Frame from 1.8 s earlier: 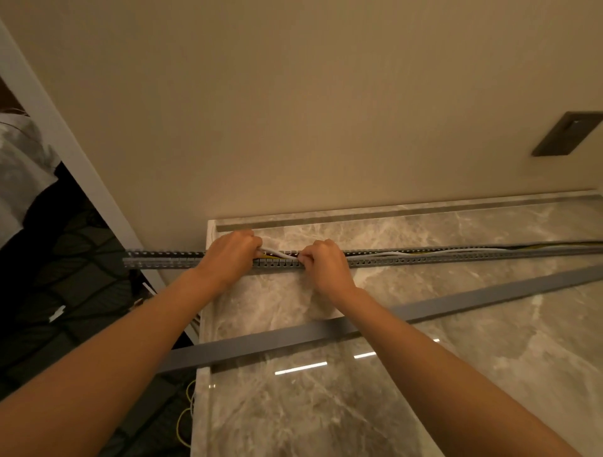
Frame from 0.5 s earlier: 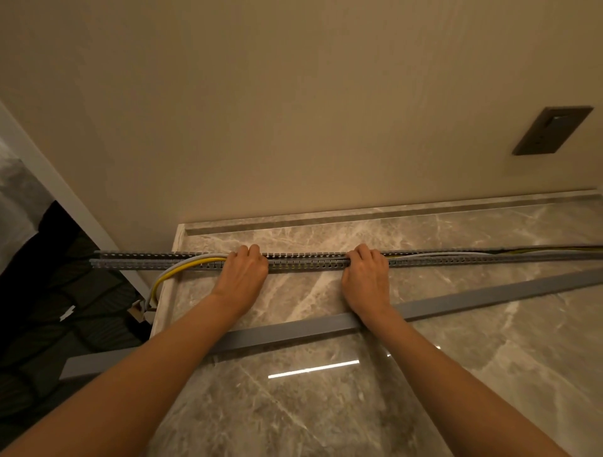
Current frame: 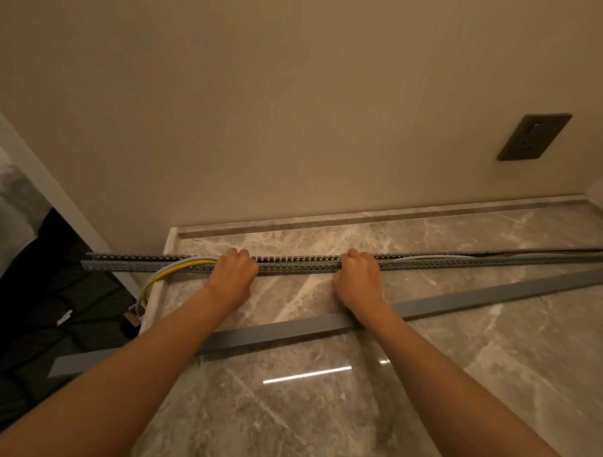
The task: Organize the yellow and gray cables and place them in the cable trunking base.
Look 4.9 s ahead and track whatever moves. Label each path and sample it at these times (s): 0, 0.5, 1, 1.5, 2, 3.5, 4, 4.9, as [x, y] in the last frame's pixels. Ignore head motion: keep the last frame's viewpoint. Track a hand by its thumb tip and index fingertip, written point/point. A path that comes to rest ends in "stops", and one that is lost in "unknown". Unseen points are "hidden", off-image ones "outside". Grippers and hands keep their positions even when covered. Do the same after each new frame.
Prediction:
yellow and gray cables: [300, 263] [355, 258] [269, 257] [252, 260] [189, 282] [181, 256] [213, 259] [249, 261]
gray slotted trunking base: [363, 263] [378, 262] [373, 262] [360, 263] [357, 265] [357, 265] [365, 263] [363, 266]
left hand: [244, 270]/[248, 261] [222, 260]/[236, 256] [107, 261]/[104, 241] [125, 284]/[115, 267] [142, 298]/[137, 302] [121, 260]/[124, 247] [122, 259]/[130, 260] [178, 257]/[175, 251]
right hand: [345, 267]/[342, 266] [312, 266]/[308, 264] [188, 265]/[178, 248] [144, 267]/[143, 249] [152, 266]/[149, 250] [159, 260]/[147, 254] [204, 258]/[200, 251] [255, 258]/[240, 226]

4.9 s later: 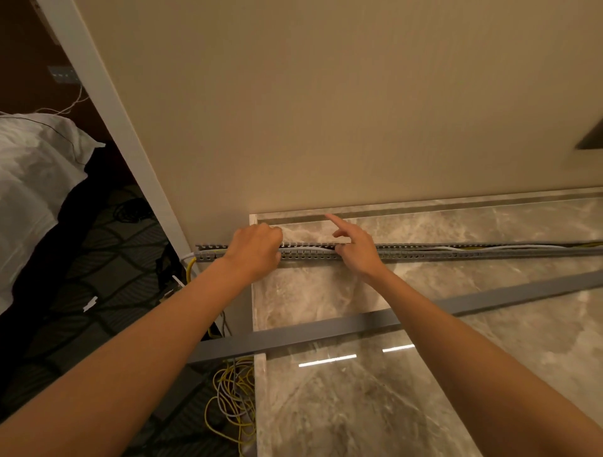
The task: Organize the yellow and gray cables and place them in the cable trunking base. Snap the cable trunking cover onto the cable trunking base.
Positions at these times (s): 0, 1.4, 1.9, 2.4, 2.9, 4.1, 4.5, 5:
yellow and gray cables: [311, 249] [393, 250] [496, 246] [496, 246] [496, 246] outside outside outside
gray slotted trunking base: [429, 253] [400, 253] [396, 250] [396, 250] [396, 250] [407, 261] [415, 256] [404, 254]
long gray trunking cover: [443, 306] [443, 306] [418, 298] [441, 296] [470, 297] [538, 276] [533, 262] [523, 259]
left hand: [274, 245]/[267, 239] [382, 273]/[381, 247] [480, 306]/[472, 288] [578, 285]/[565, 271] outside/[599, 268] outside outside outside
right hand: [344, 246]/[327, 213] [462, 261]/[448, 251] [569, 307]/[547, 286] outside outside outside outside outside

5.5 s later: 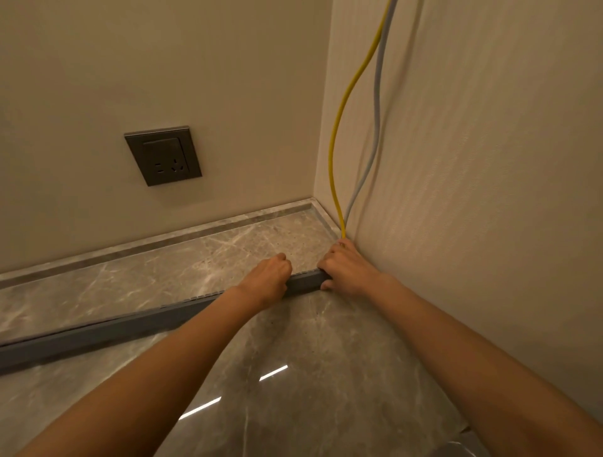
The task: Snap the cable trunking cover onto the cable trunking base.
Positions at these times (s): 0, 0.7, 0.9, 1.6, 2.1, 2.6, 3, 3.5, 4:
gray slotted trunking base: [61, 330] [59, 334] [94, 326] [86, 330] [83, 329] [81, 327] [94, 319] [65, 326] [63, 325]
long gray trunking cover: [71, 342] [71, 343] [79, 342] [81, 344] [84, 342] [82, 338] [73, 335] [48, 340] [39, 340]
left hand: [283, 278]/[285, 272] [287, 280]/[289, 270] [286, 287]/[287, 274] [293, 287]/[294, 272] [291, 284]/[291, 277] [283, 290]/[280, 277] [251, 294]/[242, 284] [231, 295]/[223, 284] [218, 295]/[207, 287]
right hand: [318, 281]/[324, 270] [320, 278]/[326, 268] [321, 286]/[326, 270] [319, 289]/[323, 277] [318, 287]/[320, 276] [307, 285]/[309, 269] [292, 284]/[296, 271] [248, 291]/[249, 281] [252, 287]/[255, 277]

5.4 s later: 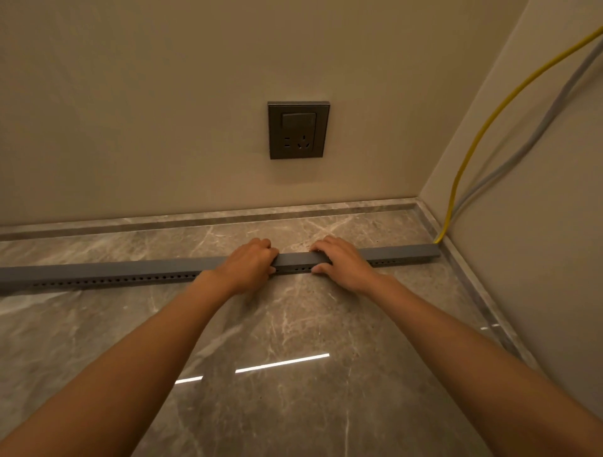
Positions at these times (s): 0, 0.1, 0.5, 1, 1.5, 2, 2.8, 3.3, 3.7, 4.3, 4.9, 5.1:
gray slotted trunking base: [141, 280] [140, 277] [148, 266] [148, 265] [140, 273] [115, 286] [109, 277] [119, 273] [142, 270] [149, 272] [135, 270] [135, 270]
long gray trunking cover: [141, 269] [140, 266] [148, 256] [148, 256] [140, 263] [115, 275] [101, 289] [117, 286] [141, 281] [151, 284] [135, 283] [134, 282]
left hand: [274, 262]/[274, 255] [274, 259]/[274, 255] [262, 261]/[264, 250] [270, 257]/[271, 246] [246, 275]/[247, 256] [229, 273]/[223, 258] [193, 279]/[191, 265] [202, 273]/[200, 264] [154, 279]/[157, 264] [145, 276]/[147, 267] [84, 286]/[91, 272] [86, 283]/[94, 269]
right hand: [308, 268]/[308, 252] [310, 262]/[308, 251] [309, 248]/[306, 250] [298, 258]/[302, 245] [301, 270]/[306, 259] [285, 274]/[285, 256] [213, 288]/[225, 274] [221, 281]/[233, 270] [176, 286]/[190, 271] [154, 283]/[174, 273] [135, 279]/[151, 267] [107, 280]/[126, 265]

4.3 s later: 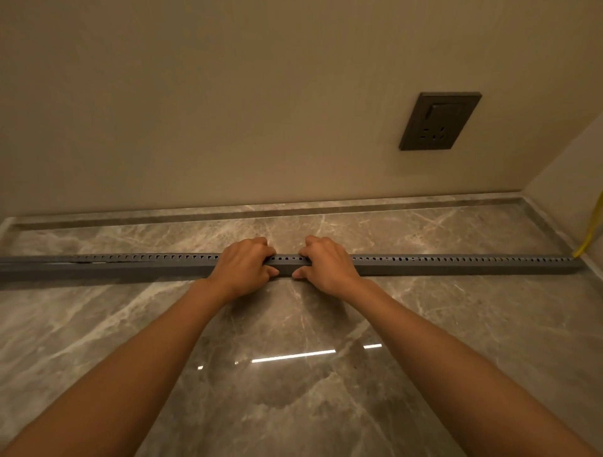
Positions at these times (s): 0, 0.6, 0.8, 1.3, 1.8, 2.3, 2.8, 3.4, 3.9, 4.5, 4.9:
gray slotted trunking base: [281, 258] [267, 256] [266, 255] [255, 255] [261, 254] [264, 253] [249, 252] [245, 250] [240, 253] [194, 246] [171, 246]
long gray trunking cover: [283, 269] [268, 267] [266, 267] [251, 267] [264, 265] [267, 264] [249, 262] [245, 262] [239, 264] [194, 257] [171, 259]
left hand: [279, 262]/[275, 252] [226, 268]/[225, 256] [226, 266]/[227, 252] [230, 264]/[229, 251] [179, 264]/[180, 252] [182, 259]/[180, 252] [134, 259]/[138, 248] [133, 259]/[138, 246] [44, 261]/[49, 253] [34, 251]/[38, 243] [10, 255]/[23, 239]
right hand: [289, 268]/[301, 260] [273, 263]/[279, 253] [247, 264]/[256, 250] [247, 266]/[258, 256] [194, 265]/[208, 257] [198, 262]/[213, 258] [158, 260]/[174, 258] [151, 262]/[165, 257] [90, 260]/[110, 260] [63, 257]/[80, 251] [25, 259]/[47, 255]

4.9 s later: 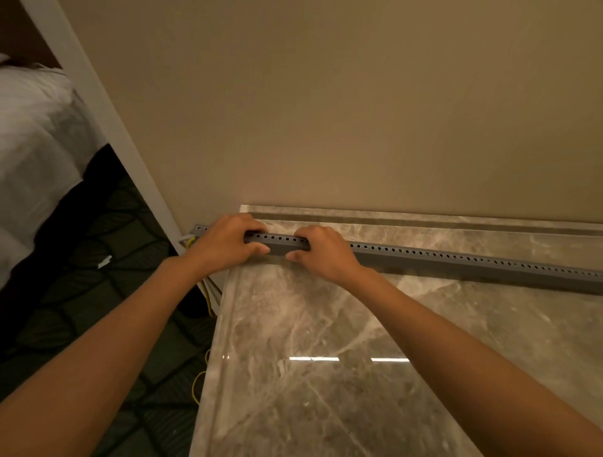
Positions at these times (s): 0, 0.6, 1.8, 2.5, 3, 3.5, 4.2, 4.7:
gray slotted trunking base: [457, 258] [449, 257] [453, 272] [475, 273] [459, 277] [497, 283] [500, 255] [493, 237]
long gray trunking cover: [457, 270] [447, 268] [454, 260] [477, 264] [462, 267] [499, 273] [500, 246] [493, 229]
left hand: [269, 245]/[271, 230] [227, 246]/[225, 226] [268, 247]/[273, 228] [273, 233]/[280, 228] [417, 267]/[407, 249] [598, 289]/[584, 277] [580, 258]/[582, 238] [566, 255]/[568, 249]
right hand: [286, 250]/[295, 248] [269, 246]/[282, 248] [303, 243]/[309, 235] [336, 248]/[334, 240] [502, 276]/[488, 269] outside outside outside

